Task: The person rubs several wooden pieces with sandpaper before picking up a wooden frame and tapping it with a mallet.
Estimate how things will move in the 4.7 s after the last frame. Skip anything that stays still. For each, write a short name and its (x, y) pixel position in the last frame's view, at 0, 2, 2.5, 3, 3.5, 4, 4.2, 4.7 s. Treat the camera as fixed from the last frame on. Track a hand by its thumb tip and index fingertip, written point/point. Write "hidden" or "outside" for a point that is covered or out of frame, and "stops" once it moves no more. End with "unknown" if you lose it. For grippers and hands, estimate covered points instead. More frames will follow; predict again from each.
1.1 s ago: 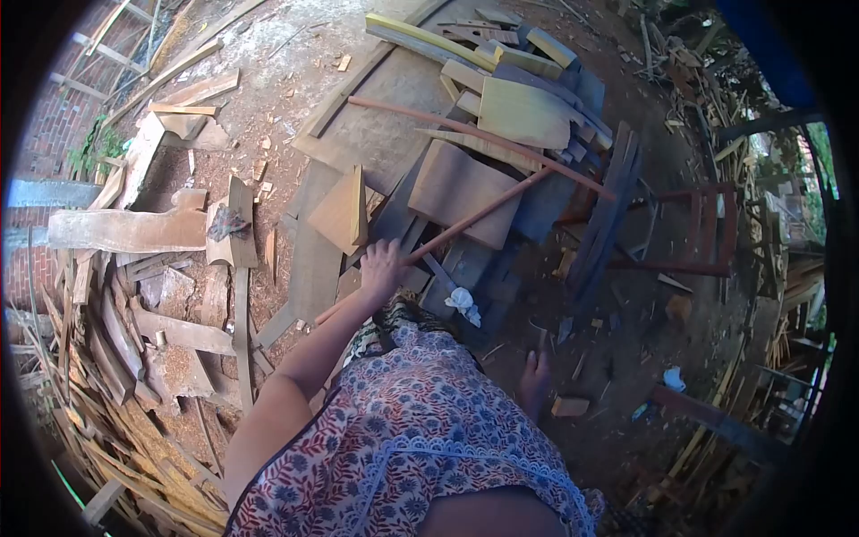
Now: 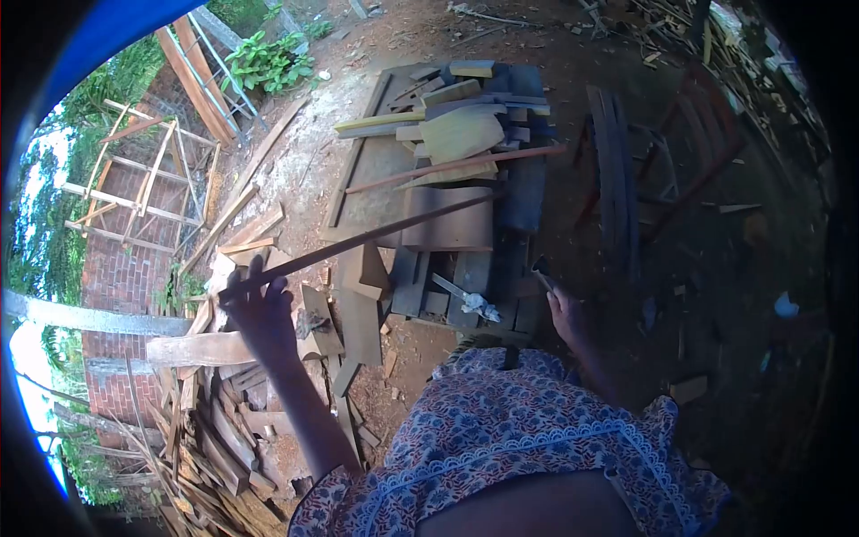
dark sandpaper sheet: (542, 275) (275, 213) (494, 205) (458, 202) (308, 219) (547, 258) (555, 287) (466, 197)
long reddish wooden rod: (362, 239) (363, 205) (335, 208) (355, 206) (384, 210) (359, 187) (387, 163) (346, 158)
left hand: (223, 292)/(247, 266) (203, 232)/(196, 206) (199, 224)/(196, 200) (199, 222)/(195, 198) (171, 247)/(205, 215) (200, 187)/(235, 160) (408, 156)/(421, 159) (374, 149)/(388, 163)
right hand: (547, 297)/(544, 282) (306, 250)/(269, 224) (486, 220)/(478, 202) (455, 227)/(449, 208) (342, 254)/(310, 229) (541, 269)/(544, 257) (551, 299)/(556, 292) (468, 234)/(465, 208)

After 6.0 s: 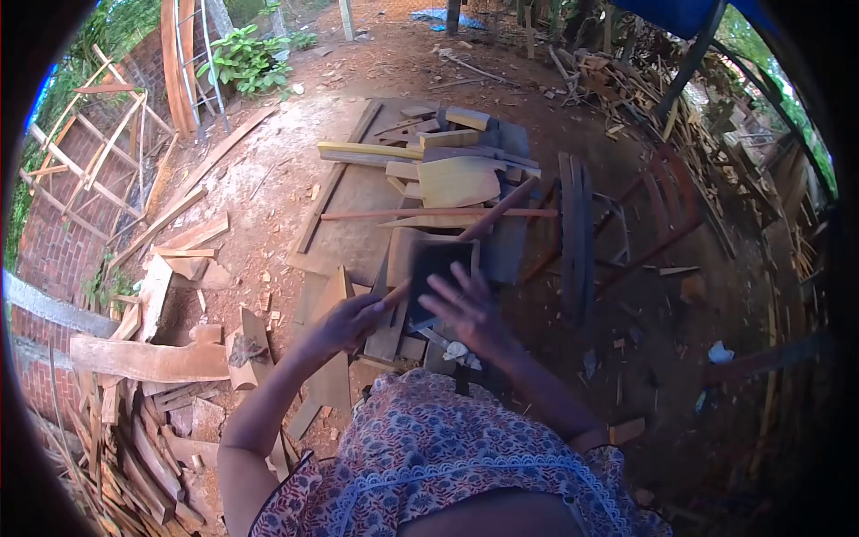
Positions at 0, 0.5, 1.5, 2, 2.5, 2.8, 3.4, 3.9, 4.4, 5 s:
dark sandpaper sheet: (440, 277) (481, 247) hidden hidden hidden (577, 422) hidden hidden (581, 218) (534, 289)
long reddish wooden rod: (450, 250) (411, 290) (442, 206) (435, 206) (455, 208) stops
left hand: (380, 305)/(384, 309) (379, 308)/(379, 313) (427, 205)/(429, 194) (419, 203)/(414, 189) (441, 334)/(436, 319) (472, 412)/(464, 403) (531, 400)/(519, 392) (548, 317)/(535, 316) (535, 254)/(521, 257) (535, 290)/(512, 299)
right hand: (465, 294)/(447, 281) (500, 268)/(486, 252) (568, 430)/(575, 432) (553, 424)/(560, 422) (539, 436)/(546, 433) (575, 430)/(578, 427) (615, 421)/(618, 418) (641, 342)/(643, 339) (597, 226)/(588, 223) (556, 271)/(536, 288)

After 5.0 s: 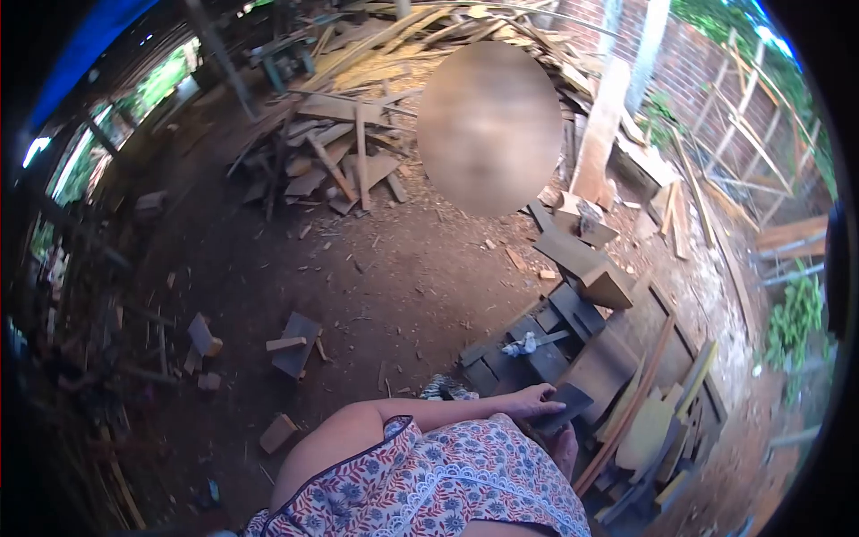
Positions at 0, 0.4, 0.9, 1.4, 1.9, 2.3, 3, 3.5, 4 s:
dark sandpaper sheet: (561, 407) (587, 425) (613, 492) (654, 501) (640, 496) (645, 513) (682, 517) (682, 472) (680, 473)
long reddish wooden rod: (640, 396) (640, 396) (640, 396) (639, 416) (639, 400) (645, 388) (635, 397) stops
left hand: (562, 404)/(558, 392) (583, 415)/(577, 419) (600, 483)/(614, 474) (605, 482)/(594, 476) (585, 466)/(578, 461) (603, 450)/(595, 443) (645, 489)/(648, 466) (636, 498)/(645, 473) (654, 500)/(659, 478)
right hand: (569, 428)/(559, 411) (595, 435)/(586, 421) (613, 500)/(608, 488) (654, 504)/(644, 500) (642, 500)/(629, 499) (644, 517)/(637, 512) (682, 518)/(671, 519) (672, 470)/(686, 462) (677, 478)/(679, 470)

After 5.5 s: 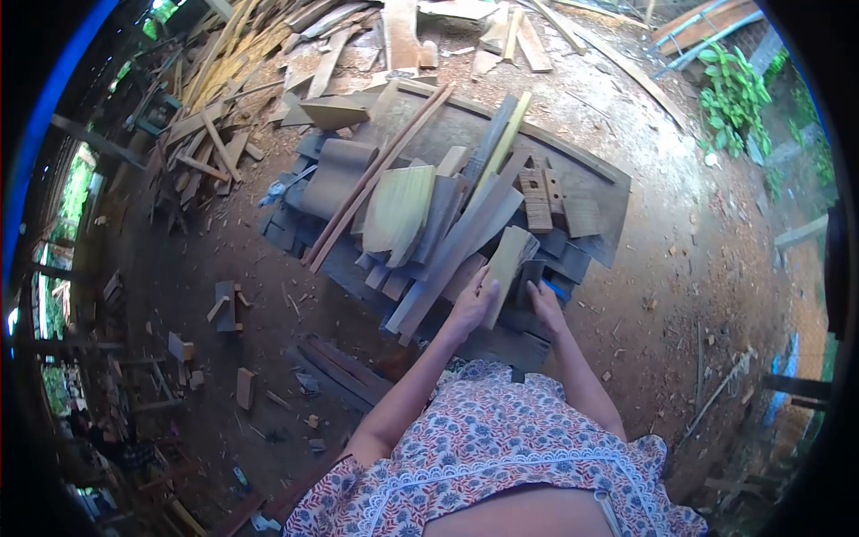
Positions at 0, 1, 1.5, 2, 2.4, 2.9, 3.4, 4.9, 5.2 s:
dark sandpaper sheet: (529, 281) (405, 325) (398, 229) (410, 258) (448, 300) (567, 315) (562, 317) (592, 312) (467, 313)
yellowish wooden block with dark edge: (503, 274) (390, 296) (410, 313) (403, 327) (424, 321) (369, 178) (353, 170) stops
short grey-brown wooden block: (511, 265) (511, 265) (511, 265) (511, 265) (511, 265) (511, 265) (511, 265) (522, 268) (468, 256)
left hand: (495, 282)/(490, 269) (365, 328)/(393, 308) (371, 340)/(398, 320) (371, 337)/(405, 328) (396, 329)/(424, 320) (368, 200)/(352, 181) (375, 182)/(360, 166) (521, 278)/(512, 248) (434, 301)/(458, 284)
right hand: (529, 284)/(526, 280) (433, 357)/(401, 349) (422, 274)/(398, 253) (438, 307)/(409, 293) (467, 326)/(443, 315) (564, 326)/(566, 316) (560, 329)/(563, 319) (587, 329)/(589, 312) (476, 350)/(451, 342)

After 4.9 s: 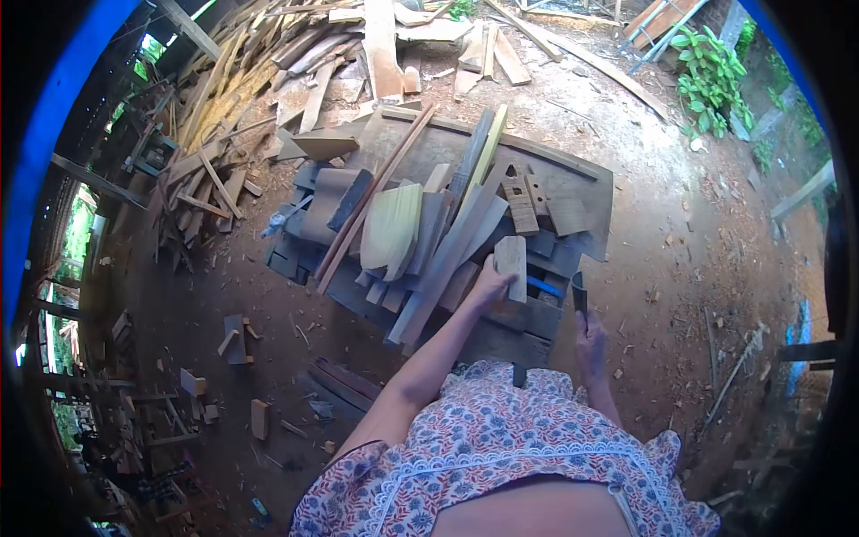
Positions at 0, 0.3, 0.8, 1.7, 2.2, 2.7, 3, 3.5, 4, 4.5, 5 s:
dark sandpaper sheet: (580, 298) (453, 305) (392, 313) (372, 295) (379, 263) (477, 290) (465, 303) (504, 302) (600, 305) (598, 307) (589, 312)
short grey-brown wooden block: (510, 267) (452, 255) (377, 321) (370, 309) (356, 291) (340, 192) (352, 208) stops
brown tapered wooden slat: (452, 258) (452, 258) (452, 258) (452, 258) (452, 258) (452, 258) (452, 258) (452, 258) (466, 247) (484, 272) (505, 263)
grey tapered wooden slat: (464, 250) (464, 250) (464, 250) (464, 250) (464, 250) (464, 250) (464, 250) (464, 250) (455, 241) (473, 269) (489, 265)
left hand: (511, 278)/(500, 251) (425, 301)/(448, 285) (362, 343)/(394, 319) (349, 298)/(383, 293) (336, 279)/(362, 279) (341, 200)/(340, 193) (344, 200)/(338, 190) (416, 317)/(392, 293) (425, 326)/(404, 304) (472, 352)/(448, 339) (474, 349)/(456, 337)
right hand: (577, 315)/(578, 298) (466, 340)/(440, 332) (417, 344)/(392, 336) (389, 322)/(370, 316) (381, 280)/(376, 269) (475, 307)/(485, 292) (467, 331)/(469, 308) (510, 327)/(507, 304) (605, 319)/(603, 315) (606, 322)/(602, 317) (596, 325)/(590, 315)

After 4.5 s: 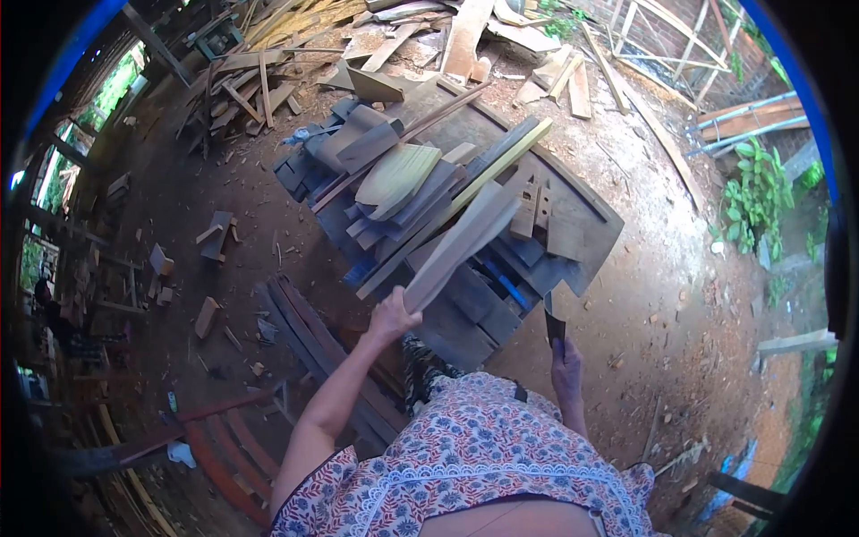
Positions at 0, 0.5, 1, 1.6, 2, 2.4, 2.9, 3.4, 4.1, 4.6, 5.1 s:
dark sandpaper sheet: (554, 322) (544, 325) (513, 314) (561, 231) (553, 266) (413, 332) (396, 307) (421, 288) (473, 278) (477, 258) (456, 249)
brown tapered wooden slat: (463, 250) (487, 252) (488, 273) (452, 326) (448, 274) (458, 264) (430, 255) (448, 246) (490, 338) (436, 330) (370, 317)
grey tapered wooden slat: (454, 242) (468, 248) (477, 257) stops
left hand: (419, 315)/(402, 293) (424, 317)/(411, 297) (438, 325)/(438, 322) (367, 379)/(381, 375) (387, 346)/(394, 334) (385, 352)/(398, 342) (334, 330)/(353, 325) (346, 329)/(366, 320) (461, 431)/(450, 411) (418, 412)/(399, 386) (302, 379)/(306, 368)
right hand: (556, 339)/(555, 334) (546, 340)/(544, 329) (515, 332)/(507, 314) (557, 244)/(556, 226) (552, 280)/(552, 267) (441, 357)/(413, 350) (417, 339)/(391, 326) (452, 305)/(427, 294) (505, 292)/(485, 286) (506, 287)/(485, 271) (469, 270)/(455, 256)

